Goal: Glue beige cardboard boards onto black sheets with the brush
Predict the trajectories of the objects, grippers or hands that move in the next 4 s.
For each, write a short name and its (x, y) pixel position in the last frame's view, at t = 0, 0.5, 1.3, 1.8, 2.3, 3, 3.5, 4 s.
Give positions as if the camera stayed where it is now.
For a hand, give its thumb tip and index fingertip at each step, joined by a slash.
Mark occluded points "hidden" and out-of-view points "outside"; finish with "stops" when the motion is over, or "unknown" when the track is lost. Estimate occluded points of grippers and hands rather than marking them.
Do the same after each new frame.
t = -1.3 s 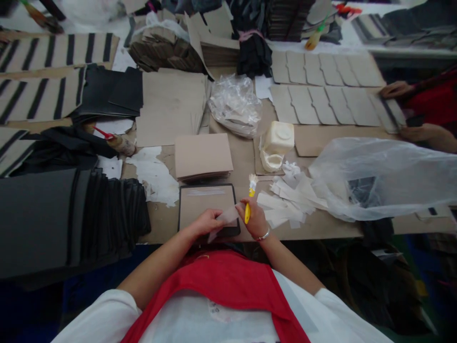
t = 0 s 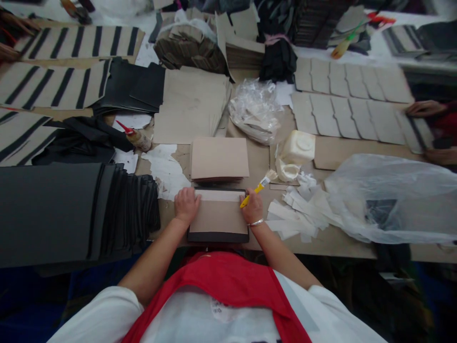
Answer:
yellow-handled glue brush: (257, 191) (252, 203) (240, 210) (262, 211) (254, 206) (245, 199) (276, 211) (213, 139)
white strip: (218, 196) (214, 206) (214, 206) hidden hidden hidden hidden hidden
black sheet: (44, 213) (44, 213) (5, 210) (219, 216) stops
left hand: (204, 197)/(200, 192) (180, 227)/(179, 211) outside (196, 219)/(193, 219) (217, 239)/(220, 225) (223, 242)/(228, 230) (230, 229)/(231, 216) (237, 189)/(235, 169)
right hand: (241, 197)/(242, 190) (236, 211)/(236, 202) (227, 222)/(226, 211) (248, 215)/(253, 209) unknown

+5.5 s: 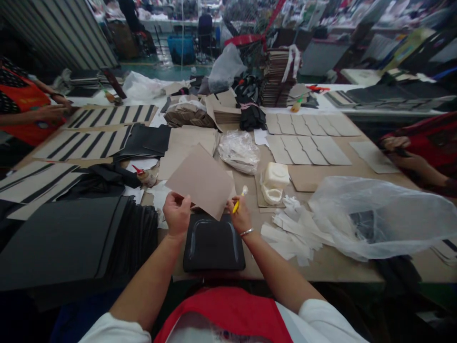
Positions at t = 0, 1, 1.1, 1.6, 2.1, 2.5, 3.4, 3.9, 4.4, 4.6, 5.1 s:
yellow-handled glue brush: (239, 201) (246, 231) (246, 231) (244, 232) (241, 229) (241, 228) (207, 218) (259, 226) (263, 251) (267, 250) (271, 242)
beige cardboard board: (201, 181) (212, 236) stops
white strip: hidden hidden hidden hidden hidden hidden hidden (260, 247) (263, 247) (261, 249) (262, 238)
left hand: (190, 194)/(187, 195) (187, 236)/(188, 240) (188, 235)/(188, 240) (189, 235)/(188, 240) (189, 234)/(187, 240) (188, 234)/(186, 240) (206, 246)/(205, 233) (207, 247)/(205, 235) (208, 248)/(205, 235) (208, 247)/(204, 231) (251, 254)/(249, 230)
right hand: (229, 201)/(231, 198) (238, 237)/(240, 234) (238, 236)/(239, 234) (237, 235)/(237, 235) (237, 236)/(237, 234) (235, 236)/(234, 233) (205, 216)/(204, 219) (257, 227)/(254, 223) (261, 253)/(258, 247) (265, 250)/(261, 246) (261, 240)/(264, 238)

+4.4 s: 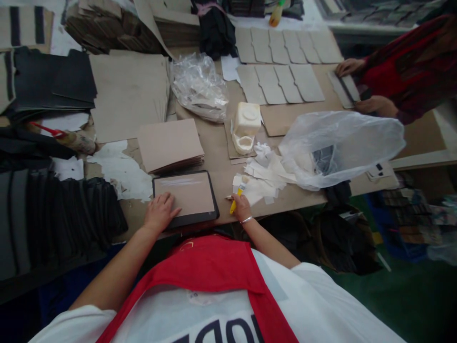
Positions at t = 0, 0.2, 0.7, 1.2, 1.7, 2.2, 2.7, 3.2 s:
yellow-handled glue brush: (236, 200) (239, 199) (240, 192) (222, 173) (210, 169) (212, 166) (205, 177) (202, 181)
white strip: (236, 196) (234, 199) (230, 190) (188, 183) (177, 178) stops
left hand: (178, 209)/(174, 197) (178, 208)/(172, 194) (221, 206)/(218, 184) (173, 191)/(173, 191) (159, 180)/(158, 186) (157, 180)/(153, 182) (167, 196)/(155, 181) (174, 200)/(172, 190)
right hand: (234, 202)/(231, 198) (237, 199)/(234, 196) (230, 191)/(233, 189) (211, 176)/(216, 172) (200, 175)/(203, 169) (201, 174)/(205, 166) (202, 185)/(197, 181) (199, 188)/(196, 186)

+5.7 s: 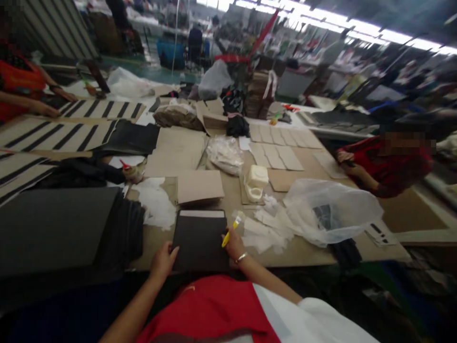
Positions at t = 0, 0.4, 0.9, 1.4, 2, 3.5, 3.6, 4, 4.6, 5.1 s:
yellow-handled glue brush: (231, 232) (229, 219) (246, 208) (261, 198) (272, 199) hidden (237, 188) (241, 187) (245, 212) (235, 232)
black sheet: (201, 242) (201, 237) (207, 259) stops
beige cardboard board: (200, 186) (200, 186) (200, 186) (200, 186) (200, 186) (200, 186) (200, 185) (189, 165) (208, 205) (201, 231)
left hand: (177, 247)/(175, 248) (176, 244)/(172, 244) (188, 261)/(184, 239) (191, 244)/(184, 227) (211, 213)/(211, 202) (205, 197)/(205, 192) (206, 198)/(205, 193) (190, 181)/(189, 180) (178, 211)/(178, 213) (177, 240)/(176, 244)
right hand: (225, 238)/(225, 231) (220, 227)/(222, 221) unknown

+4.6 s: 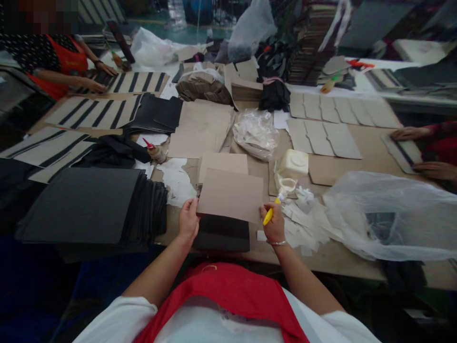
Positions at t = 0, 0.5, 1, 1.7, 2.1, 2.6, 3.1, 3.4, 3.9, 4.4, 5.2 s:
yellow-handled glue brush: (273, 209) (258, 227) (255, 225) (252, 226) (251, 225) (245, 209) (231, 202) (264, 211) (271, 209) (241, 209) (272, 207)
beige cardboard board: (231, 195) (221, 219) stops
left hand: (197, 200)/(198, 201) (196, 225)/(195, 228) (195, 225)/(194, 227) (196, 226)/(194, 227) (194, 225)/(193, 227) (210, 230)/(213, 222) (213, 232)/(215, 223) (215, 232)/(221, 220) (223, 232)/(227, 223) (227, 232)/(231, 222) (228, 227)/(230, 216)
right hand: (261, 208)/(264, 206) (249, 228)/(249, 226) (246, 227)/(245, 226) (246, 227)/(245, 225) (244, 226)/(245, 223) (242, 209)/(239, 203) (228, 199)/(227, 201) (261, 206)/(259, 207) (264, 212)/(263, 211) (241, 202)/(235, 206) (269, 213)/(267, 209)

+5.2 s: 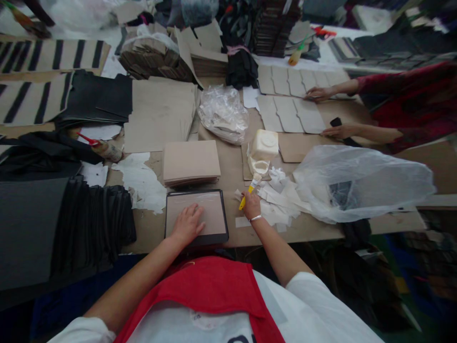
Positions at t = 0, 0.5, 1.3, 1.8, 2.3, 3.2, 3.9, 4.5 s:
yellow-handled glue brush: (248, 192) (232, 195) (212, 200) (221, 188) (222, 187) (211, 198) (190, 212) (202, 216)
white strip: (241, 195) (217, 205) (191, 207) (192, 198) (192, 198) (182, 204) stops
black sheet: (27, 232) (27, 232) (27, 232) (27, 232) (27, 232) (27, 232) (22, 227) (85, 224)
left hand: (203, 222)/(204, 210) (215, 206)/(213, 210) (178, 206)/(181, 212) (172, 200)/(171, 206) (173, 200)/(171, 206) (19, 243)/(13, 225) outside outside
right hand: (245, 199)/(243, 195) (218, 208)/(221, 200) (203, 210)/(204, 206) (211, 194)/(214, 191) (211, 193)/(213, 190) (202, 211)/(200, 206) (181, 227)/(177, 222) (188, 228)/(193, 217)

